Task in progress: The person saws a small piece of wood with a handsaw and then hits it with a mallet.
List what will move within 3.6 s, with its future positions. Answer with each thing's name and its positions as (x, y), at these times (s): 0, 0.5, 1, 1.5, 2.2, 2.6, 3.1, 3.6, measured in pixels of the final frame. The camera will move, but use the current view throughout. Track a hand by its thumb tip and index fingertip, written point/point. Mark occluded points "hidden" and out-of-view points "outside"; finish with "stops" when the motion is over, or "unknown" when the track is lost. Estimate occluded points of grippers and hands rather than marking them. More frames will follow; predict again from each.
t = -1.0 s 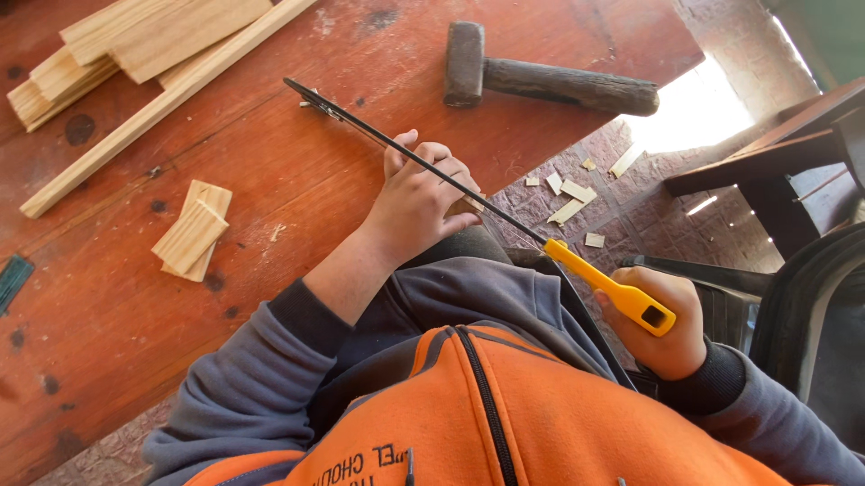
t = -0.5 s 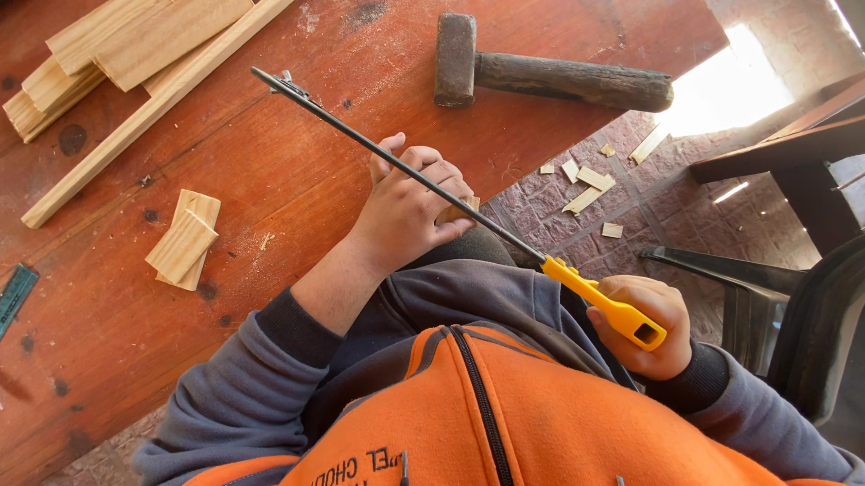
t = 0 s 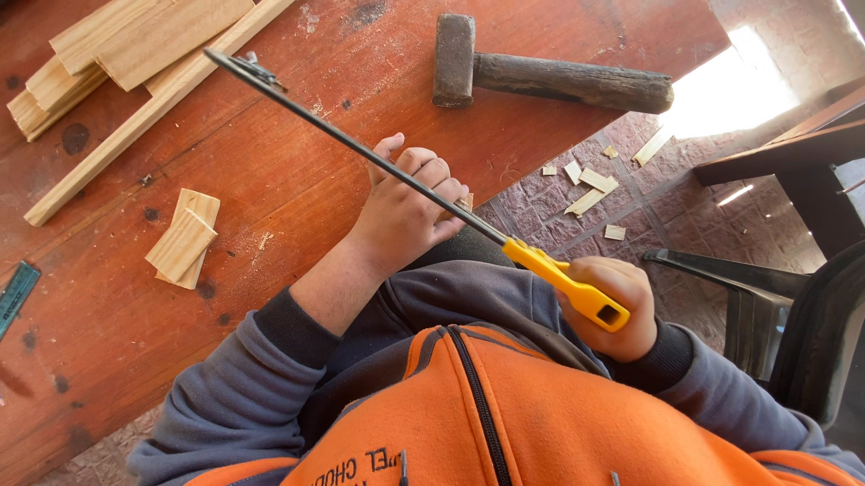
hacksaw with yellow handle: (443, 204) (412, 163) (425, 192) (423, 201) (417, 174) (424, 181) (407, 167) (423, 129)
left hand: (464, 205)/(457, 194) (469, 209)/(458, 195) (472, 222)/(462, 205) (466, 207)/(453, 195) (470, 211)/(456, 198) (470, 216)/(459, 199) (470, 229)/(449, 192) (443, 215)/(438, 207)
right hand: (557, 294)/(568, 297) (526, 270)/(537, 277) (550, 283)/(559, 289) (546, 283)/(557, 286) (533, 279)/(541, 277) (540, 284)/(546, 281) (527, 276)/(533, 281) (511, 297)/(518, 294)

